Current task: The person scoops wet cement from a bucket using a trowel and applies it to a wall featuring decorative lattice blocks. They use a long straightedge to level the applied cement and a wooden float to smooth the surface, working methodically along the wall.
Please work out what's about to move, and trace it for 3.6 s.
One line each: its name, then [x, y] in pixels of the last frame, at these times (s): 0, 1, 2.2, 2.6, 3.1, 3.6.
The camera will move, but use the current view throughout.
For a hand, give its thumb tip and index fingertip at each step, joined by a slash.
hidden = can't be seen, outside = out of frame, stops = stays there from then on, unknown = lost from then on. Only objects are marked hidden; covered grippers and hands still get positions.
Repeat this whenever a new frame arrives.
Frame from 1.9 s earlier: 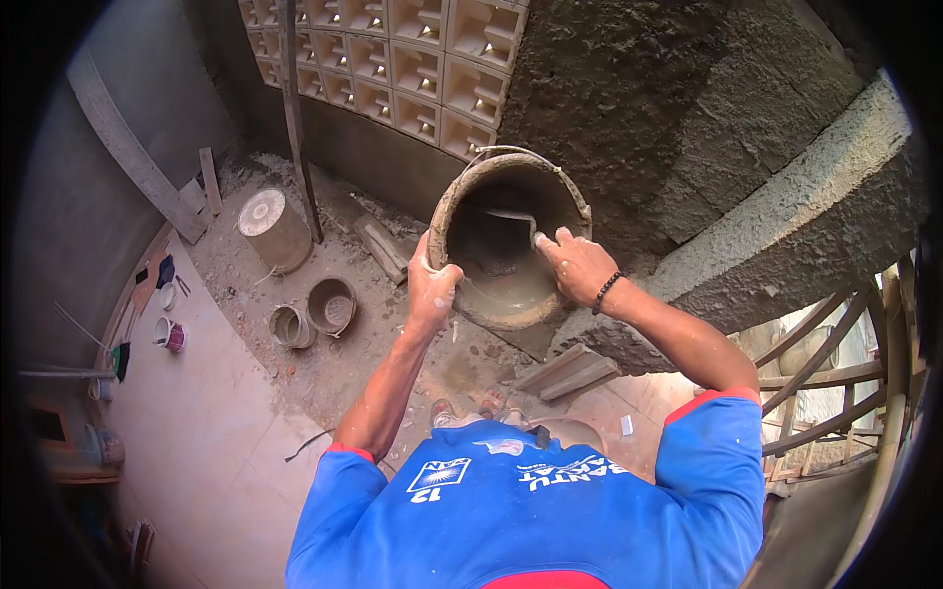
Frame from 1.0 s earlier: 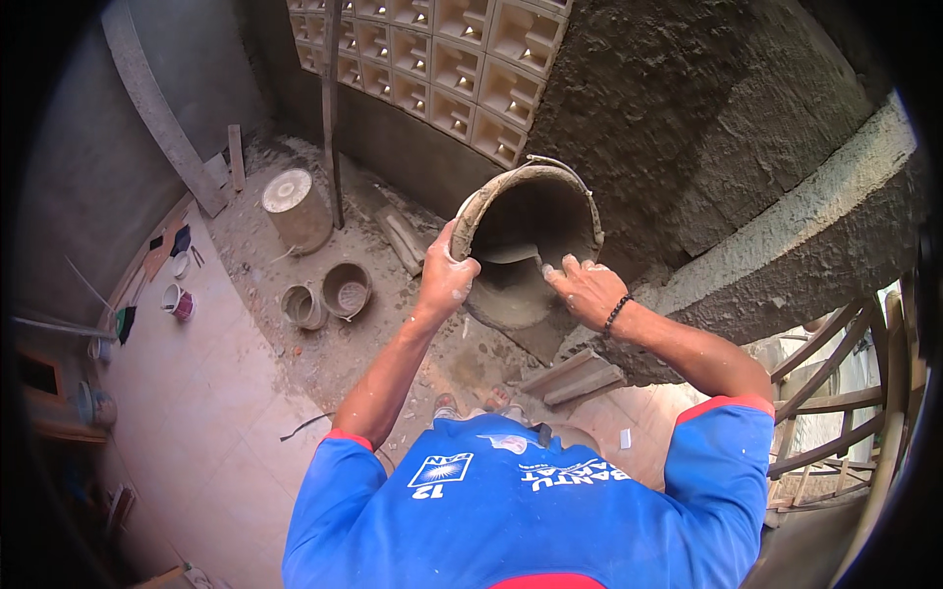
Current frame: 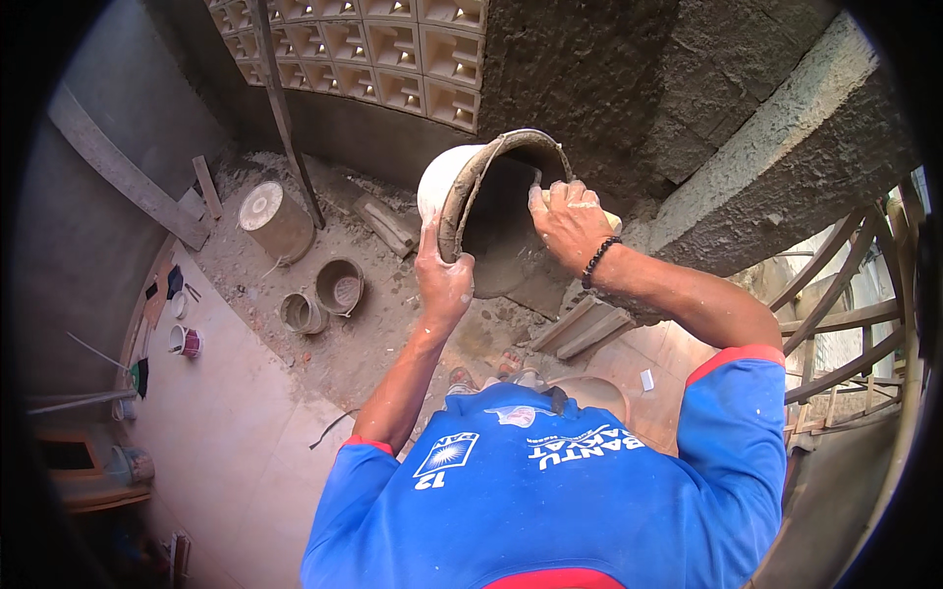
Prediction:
cement-coated white bucket: [494, 206] [509, 189] [459, 150] [468, 170] [481, 178] [451, 176]
trowel with wooden handle: [536, 180] [534, 240] outside hidden [541, 196] [467, 189]
left hand: [460, 254]/[442, 208] [488, 252]/[485, 200] [422, 194]/[405, 160] [439, 211]/[421, 180] [457, 226]/[433, 199] [428, 245]/[402, 212]
right hand: [555, 219]/[548, 193] [547, 257]/[543, 236] outside unknown

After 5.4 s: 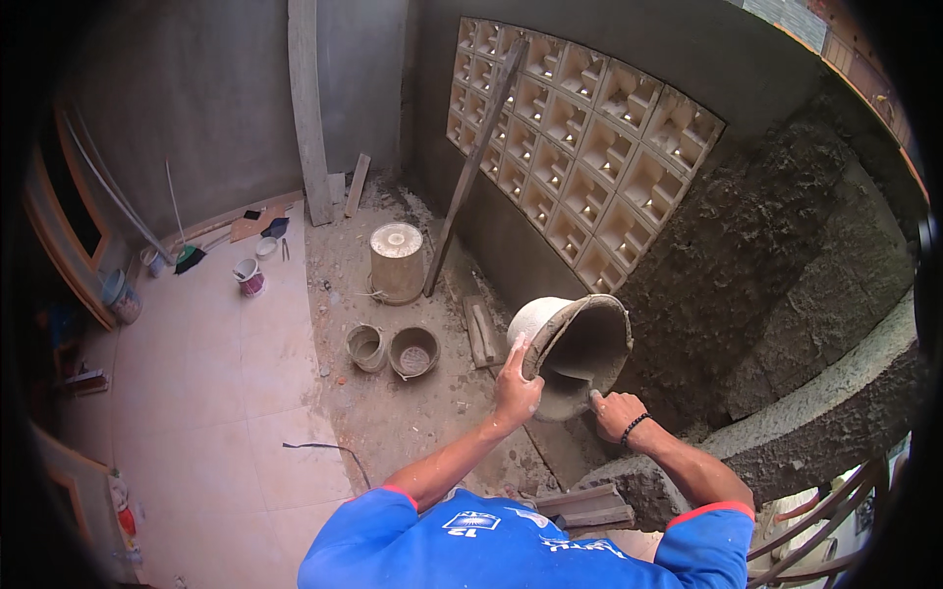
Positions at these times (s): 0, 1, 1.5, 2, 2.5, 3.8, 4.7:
cement-coated white bucket: [569, 349] [565, 347] [571, 356] [576, 356] [574, 352] [609, 337] [620, 303]
trowel with wooden handle: [584, 383] [611, 374] [605, 379] [586, 381] [592, 372] [606, 382] [731, 281]
left hand: [536, 377]/[526, 337] [533, 389]/[518, 345] [538, 395]/[526, 353] [527, 389]/[523, 343] [522, 380]/[521, 336] [562, 368]/[582, 328] [580, 322]/[576, 289]
right hand: [604, 405]/[603, 392] [617, 416]/[627, 405] [609, 413]/[617, 402] [615, 404]/[614, 397] [623, 397]/[615, 382] [610, 397]/[615, 383] [762, 322]/[768, 294]

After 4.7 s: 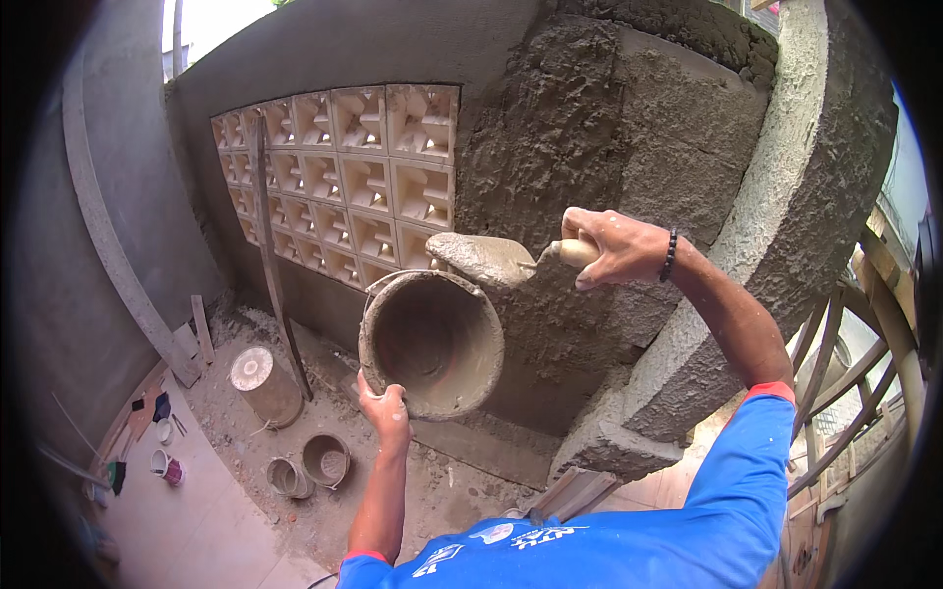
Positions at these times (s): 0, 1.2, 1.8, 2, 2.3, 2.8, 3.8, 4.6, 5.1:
cement-coated white bucket: [429, 343] [469, 363] [466, 380] [459, 379] [448, 381] [445, 365] [412, 328] [409, 347] [361, 397]
trowel with wooden handle: [519, 262] [624, 42] [503, 372] [479, 361] [477, 353] [485, 343] [447, 363] [445, 404] [461, 374]
left hand: [399, 388]/[377, 358] [439, 405]/[425, 381] [435, 418]/[423, 393] [419, 410]/[410, 381] [406, 407]/[399, 376] [408, 396]/[397, 358] [384, 381]/[359, 345] [386, 386]/[369, 357] [344, 425]/[327, 413]
right hand: [584, 283]/[577, 245] [656, 57]/[663, 57] [533, 390]/[521, 379] [510, 386]/[497, 374] [508, 375]/[494, 363] [510, 366]/[504, 353] [484, 382]/[468, 358] [451, 417]/[448, 408] [508, 389]/[505, 360]

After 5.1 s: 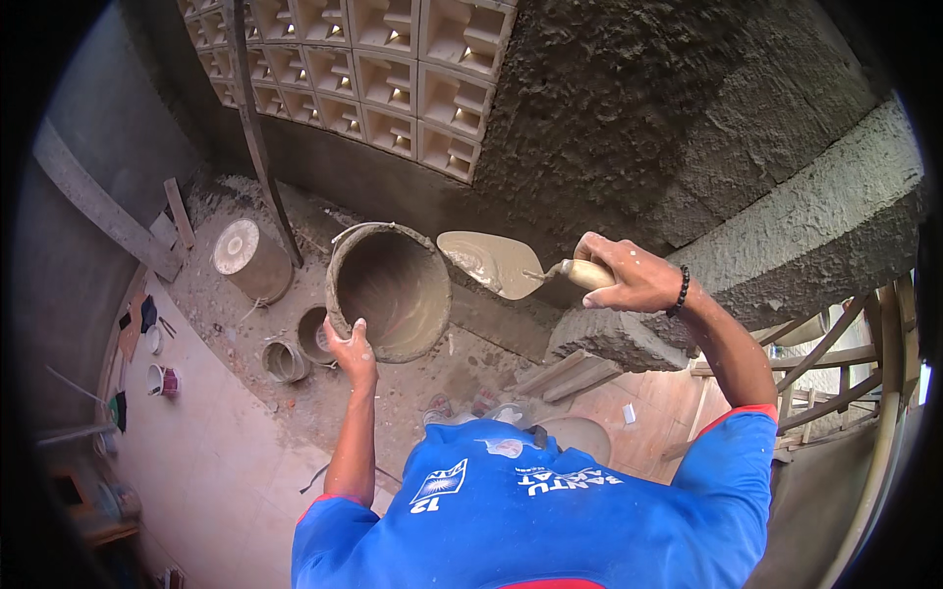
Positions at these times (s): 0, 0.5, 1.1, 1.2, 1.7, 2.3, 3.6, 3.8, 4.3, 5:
cement-coated white bucket: [387, 292] [385, 365] [448, 302] [451, 303] [435, 327] [476, 359] stops
trowel with wooden handle: [523, 269] [600, 93] [554, 340] [552, 367] [489, 425] [488, 406] [477, 388] stops
long metal straightedge: [252, 140] [252, 140] [252, 140] [252, 140] [252, 140] [252, 140] [252, 140] [252, 140] [252, 140] [241, 89]
left hand: [361, 321]/[339, 308] [370, 399]/[336, 398] [428, 339]/[404, 338] [431, 335]/[404, 334] [413, 354]/[404, 345] [456, 384]/[452, 376] [364, 318]/[361, 327] [352, 289]/[352, 294] [291, 212]/[288, 212] [250, 72]/[244, 69]
right hand: [590, 303]/[585, 264] [636, 113]/[633, 113] [580, 355]/[578, 350] [567, 383]/[568, 379] [498, 449]/[502, 448] [492, 434]/[501, 421] [461, 382]/[464, 387] [485, 386]/[492, 383] [516, 355]/[518, 356] [455, 341]/[462, 337]

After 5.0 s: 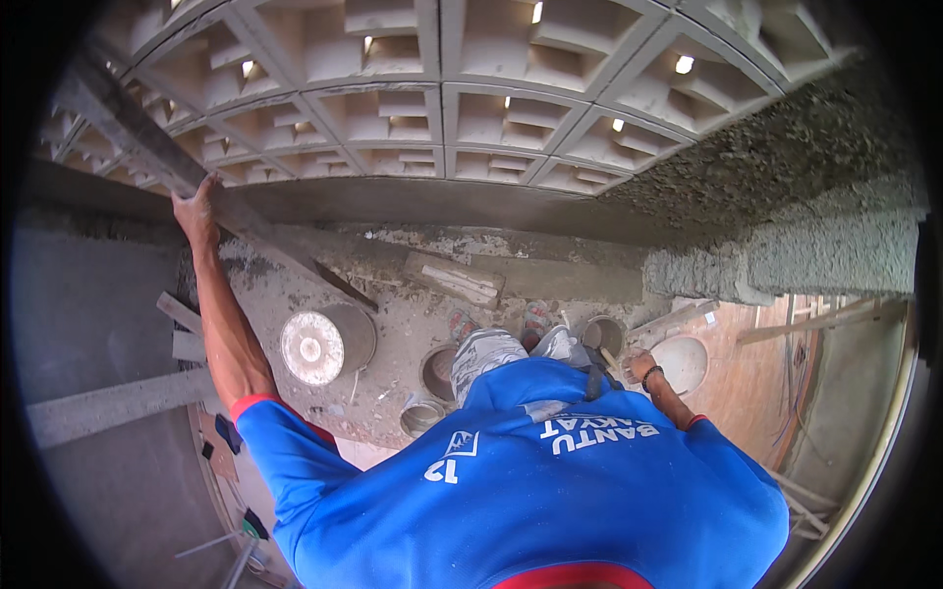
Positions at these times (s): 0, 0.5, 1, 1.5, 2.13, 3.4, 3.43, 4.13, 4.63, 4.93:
long metal straightedge: [206, 196] [280, 315] [429, 301] [423, 284] [454, 253] [489, 230] [489, 230] [510, 222] [512, 217] [513, 213]
left hand: [212, 174]/[194, 171] [299, 315]/[228, 257] [327, 339]/[303, 275] [321, 275]/[323, 273] [369, 236]/[372, 240] [401, 212]/[402, 214] [400, 211]/[402, 214] [406, 199]/[410, 200] [401, 192]/[406, 195] [393, 186]/[399, 189]
right hand: [625, 361]/[624, 351] [579, 333]/[574, 326] [552, 280]/[522, 294] [568, 272]/[549, 287] [533, 248]/[531, 263] [555, 232]/[555, 240] [556, 232]/[556, 240] [586, 226]/[592, 239] [596, 223]/[603, 237] [602, 218]/[608, 234]

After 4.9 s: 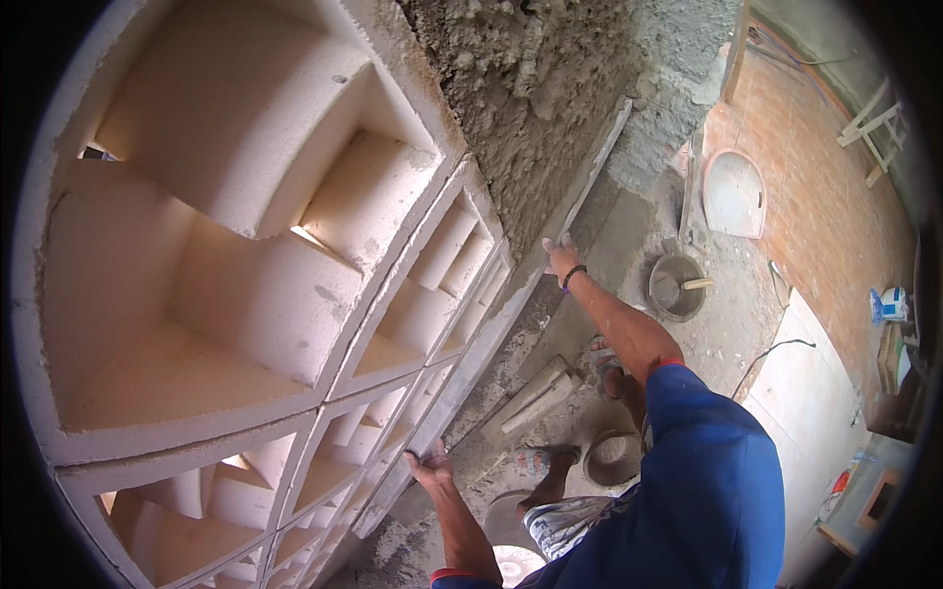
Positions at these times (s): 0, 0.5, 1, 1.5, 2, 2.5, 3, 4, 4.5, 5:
long metal straightedge: [491, 336] [480, 350] [467, 360] [444, 378] [410, 393] [363, 413] [472, 456] [551, 396] [538, 392] [499, 355]
left hand: [401, 453]/[407, 443] [388, 466]/[394, 455] [369, 484]/[377, 472] [345, 505]/[355, 491] [315, 526]/[324, 512] [280, 555]/[287, 541] [350, 582]/[355, 566] [478, 472]/[488, 469] [459, 494]/[464, 486] [420, 455]/[425, 447]
right hand: [543, 240]/[565, 235] [538, 241]/[563, 236] [530, 245]/[555, 236] [518, 246]/[549, 236] [495, 249]/[531, 235] [453, 259]/[502, 234] [551, 358]/[557, 329] [581, 335]/[605, 325] [585, 316]/[597, 311] [553, 270]/[562, 269]

